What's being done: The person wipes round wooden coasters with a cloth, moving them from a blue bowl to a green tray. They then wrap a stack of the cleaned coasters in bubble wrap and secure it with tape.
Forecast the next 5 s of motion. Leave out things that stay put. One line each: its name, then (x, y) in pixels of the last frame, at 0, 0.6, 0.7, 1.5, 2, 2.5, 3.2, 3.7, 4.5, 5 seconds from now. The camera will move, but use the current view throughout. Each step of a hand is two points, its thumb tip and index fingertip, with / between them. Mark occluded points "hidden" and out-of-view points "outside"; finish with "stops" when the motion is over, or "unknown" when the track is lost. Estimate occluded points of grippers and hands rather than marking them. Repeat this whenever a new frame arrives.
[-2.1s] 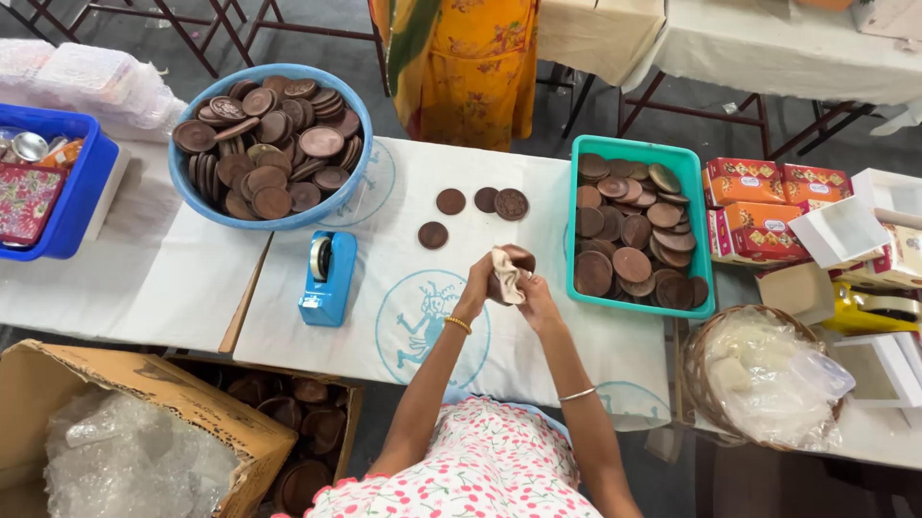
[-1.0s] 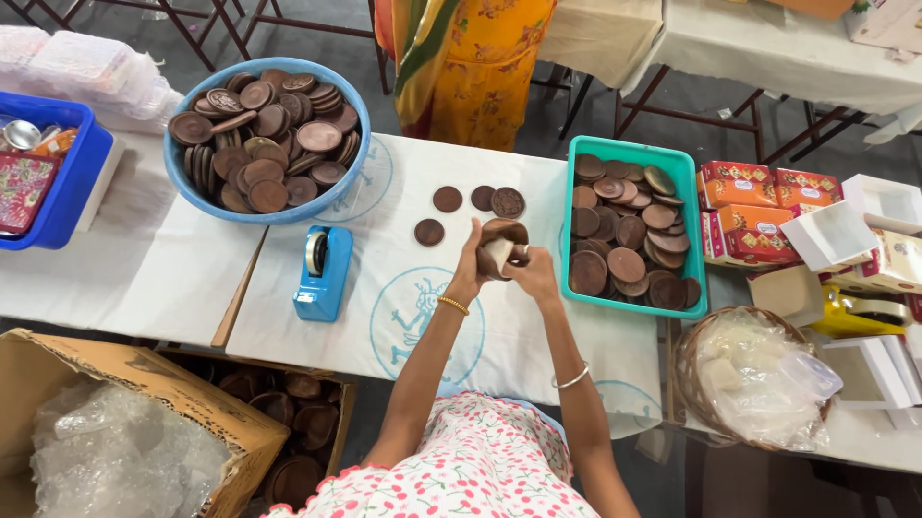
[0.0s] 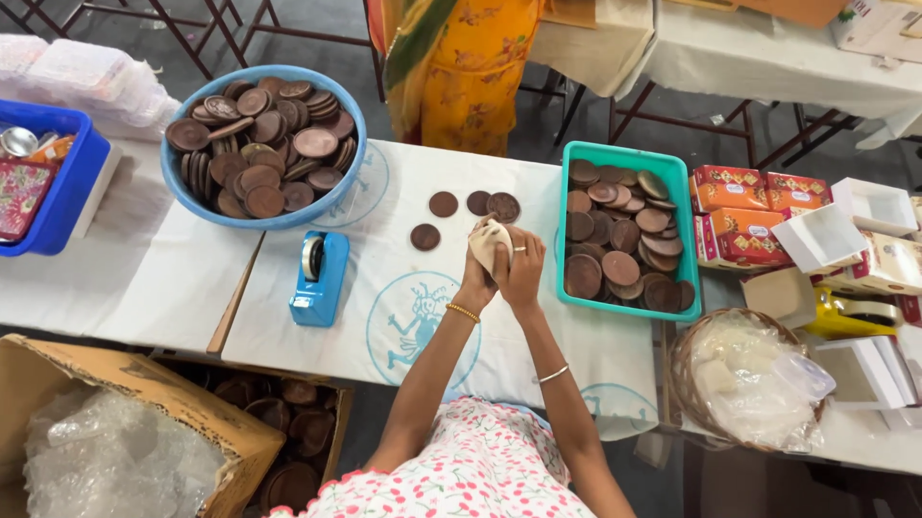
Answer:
small off-white cloth: (488, 243) (502, 250) (492, 243) (493, 219) (487, 223) (487, 231) (483, 224) (492, 225) (530, 232) (533, 246)
round wooden coaster holder: (490, 248) (492, 231) (494, 238) (484, 237) (488, 239) (489, 255) (487, 259) (492, 258) (508, 254) (501, 257)
left hand: (477, 225)/(494, 218) (480, 222)/(495, 212) (487, 226)/(505, 224) (488, 234)/(479, 224) (484, 234)/(480, 224) (494, 259)/(482, 229) (492, 272)/(486, 238) (497, 276)/(493, 239) (500, 260)/(489, 231) (483, 243)/(495, 241)
right hand: (501, 244)/(508, 225) (511, 254)/(521, 228) (503, 250)/(520, 229) (508, 239)/(519, 205) (493, 250)/(500, 220) (502, 244)/(499, 220) (492, 232)/(490, 212) (499, 233)/(499, 216) (547, 225)/(525, 223) (550, 238)/(533, 233)

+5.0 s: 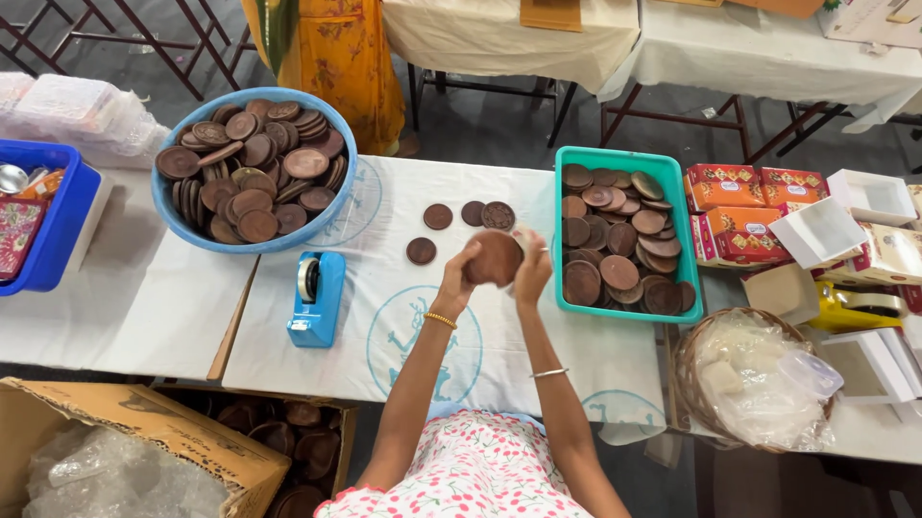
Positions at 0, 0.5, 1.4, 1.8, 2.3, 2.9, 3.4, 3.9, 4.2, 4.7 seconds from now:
small off-white cloth: (524, 245) (506, 225) (492, 247) (495, 222) (457, 251) (470, 247) (468, 253) (493, 228) (496, 281) (519, 249)
round wooden coaster holder: (493, 258) (495, 257) (483, 241) (488, 258) (477, 244) (468, 256) (487, 276) (480, 263) (492, 250) (467, 266)
left hand: (474, 245)/(486, 241) (466, 246)/(481, 241) (459, 235)/(479, 229) (463, 241)/(479, 239) (447, 236)/(467, 239) (466, 240)/(475, 238) (479, 259)/(487, 261) (476, 255)/(477, 243) (507, 269)/(489, 242) (466, 284)/(472, 282)
right hand: (541, 236)/(524, 232) (529, 222)/(500, 223) (474, 260)/(513, 233) (533, 214)/(501, 216) (457, 269)/(462, 234) (463, 264)/(486, 224) (466, 248)/(468, 234) (515, 228)/(493, 244) (517, 242)/(489, 245) (516, 254)/(521, 251)

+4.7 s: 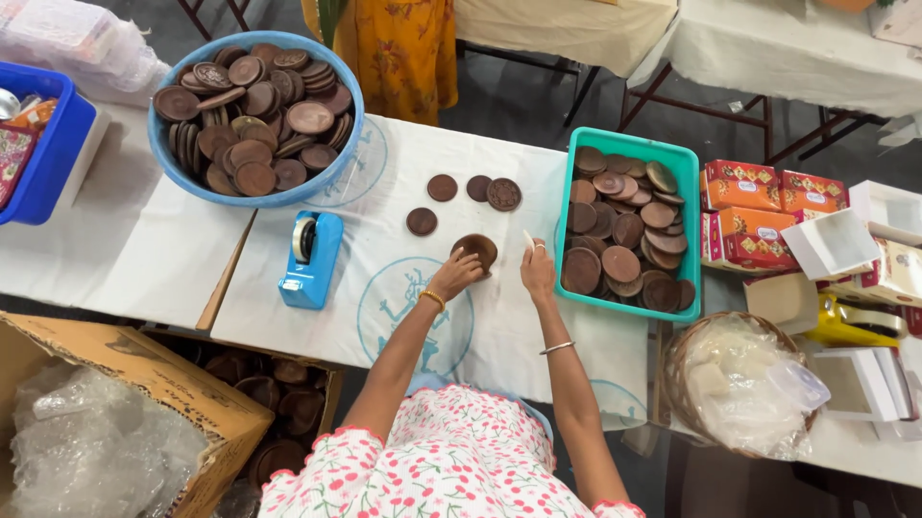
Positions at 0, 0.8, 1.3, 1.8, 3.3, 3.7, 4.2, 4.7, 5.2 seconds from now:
small off-white cloth: (530, 242) (541, 275) (548, 299) (524, 280) (520, 291) (517, 268) (522, 264) (518, 276) (523, 285)
round wooden coaster holder: (474, 255) (482, 286) stops
dark carved wooden coaster: (503, 194) (512, 192) (497, 232) (499, 256) (531, 295) (513, 287) (512, 285) (515, 287) (505, 279)
left hand: (472, 272)/(478, 270) (469, 286)/(454, 257) (473, 227)/(490, 223) (472, 239)/(494, 233) (504, 251)/(528, 241) (500, 240)/(522, 238) (494, 239)/(517, 228) (492, 242)/(509, 233) (490, 239)/(492, 240)
right hand: (527, 247)/(532, 243) (494, 224)/(509, 193) (502, 264)/(515, 246) (519, 275)/(519, 260) (514, 278)/(513, 270) (518, 261)/(516, 254) (526, 250)/(526, 242) (528, 255)/(526, 247) (524, 269)/(529, 256)

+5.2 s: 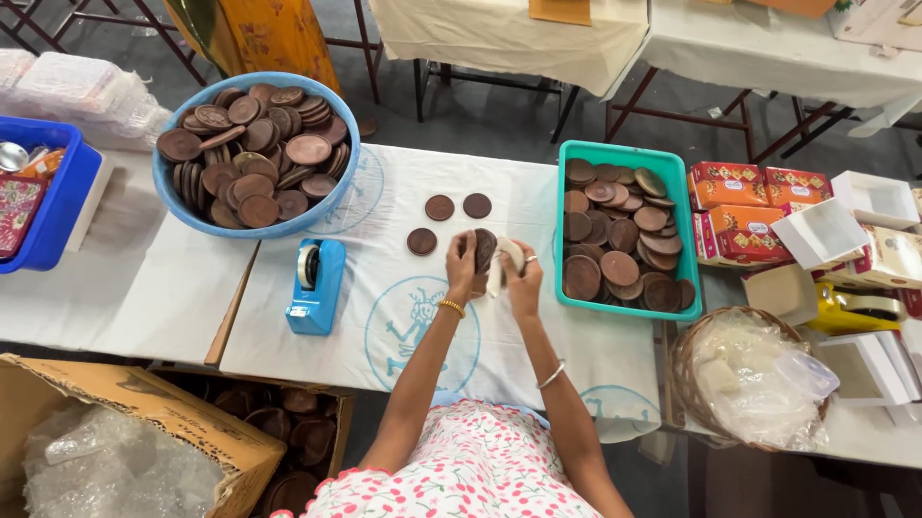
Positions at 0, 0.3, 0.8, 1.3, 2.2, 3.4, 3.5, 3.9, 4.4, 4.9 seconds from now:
small off-white cloth: (503, 265) (487, 252) (488, 245) (474, 254) (504, 243) (502, 231) (516, 223) (506, 266) (528, 268) (538, 288)
left hand: (472, 231)/(475, 234) (450, 229)/(500, 224) (465, 228)/(500, 222) (450, 223)/(481, 217) (492, 264)/(495, 247) (500, 261)/(505, 252) (501, 257)/(503, 247) (472, 241)/(474, 236) (471, 261)/(475, 251) (443, 278)/(435, 257)
right hand: (504, 252)/(508, 241) (481, 269)/(483, 245) (496, 263)/(489, 233) (477, 274)/(468, 252) (503, 250)/(501, 232) (504, 250)/(501, 227) (506, 245)/(516, 222) (512, 266)/(509, 252) (515, 259)/(521, 258) (494, 265)/(496, 248)

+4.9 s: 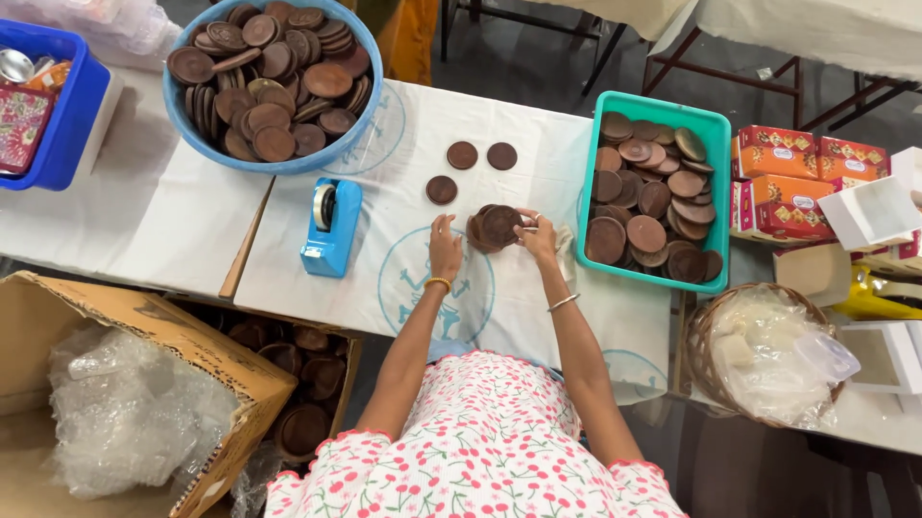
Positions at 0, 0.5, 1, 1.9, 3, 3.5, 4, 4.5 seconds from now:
small off-white cloth: (565, 249) (565, 249) (565, 249) (565, 270) (510, 182) (523, 184) (508, 194) (480, 201)
dark carved wooden coaster: (500, 224) (485, 237) stops
dark round wooden coaster: (441, 190) (441, 190) (441, 190) (442, 193) (493, 213) (500, 202) (494, 210) (483, 217)
left hand: (459, 237)/(453, 214) (473, 249)/(465, 229) (476, 252)/(467, 229) (451, 226)/(442, 189) (482, 200)/(498, 213) (487, 206)/(502, 214) (482, 194)/(508, 196) (474, 201)/(498, 207)
right hand: (513, 227)/(517, 209) (497, 234)/(502, 225) (499, 247)/(504, 229) (532, 262)/(551, 242) (488, 203)/(497, 184) (509, 198)/(522, 183) (503, 204)/(505, 189) (482, 203)/(478, 199)

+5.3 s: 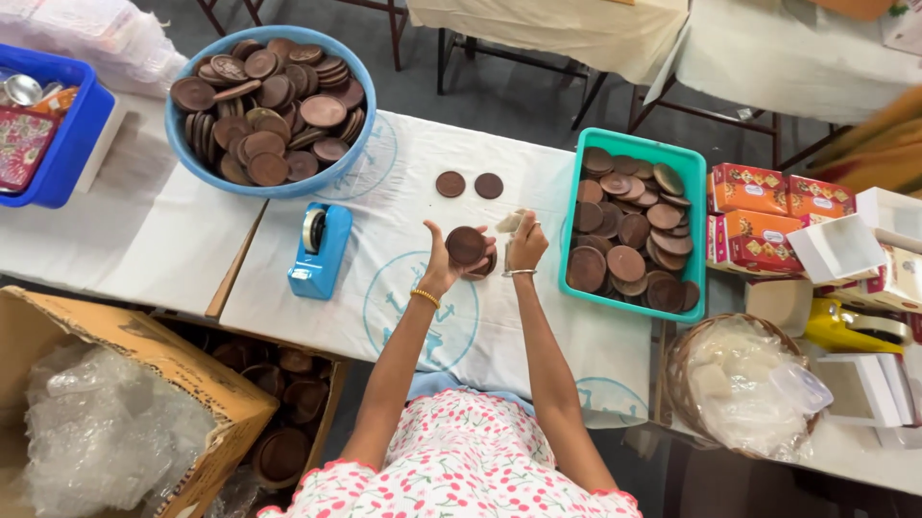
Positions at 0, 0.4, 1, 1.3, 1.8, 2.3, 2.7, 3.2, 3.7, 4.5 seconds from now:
small off-white cloth: (511, 223) (498, 227) (503, 285) (506, 288) (546, 279) (578, 249) (603, 226) (516, 220) (485, 227) (498, 230)
dark round wooden coaster: (465, 246) (474, 253) (479, 256) (483, 258) (476, 261) (440, 251) stops
brown round wooden coaster: (586, 217) (586, 217) (586, 217) (586, 217) (586, 217) (586, 217) (609, 220) (505, 238) (501, 250) (495, 266)
left hand: (422, 219)/(484, 228) (462, 229)/(488, 240) (469, 238)/(467, 252) (475, 249)/(476, 240) (469, 251)/(470, 241) (431, 250)/(427, 241) (461, 241)/(460, 224) (469, 213)/(512, 207) (457, 217)/(502, 221) (489, 232)/(497, 249)
right hand: (527, 210)/(513, 213) (497, 227)/(494, 219) (498, 257)/(491, 262) (494, 262)/(497, 268) (536, 257)/(545, 272) (591, 228)/(619, 215) (597, 218)/(607, 215) (503, 231)/(512, 214) (481, 237)/(483, 229) (516, 200)/(498, 219)

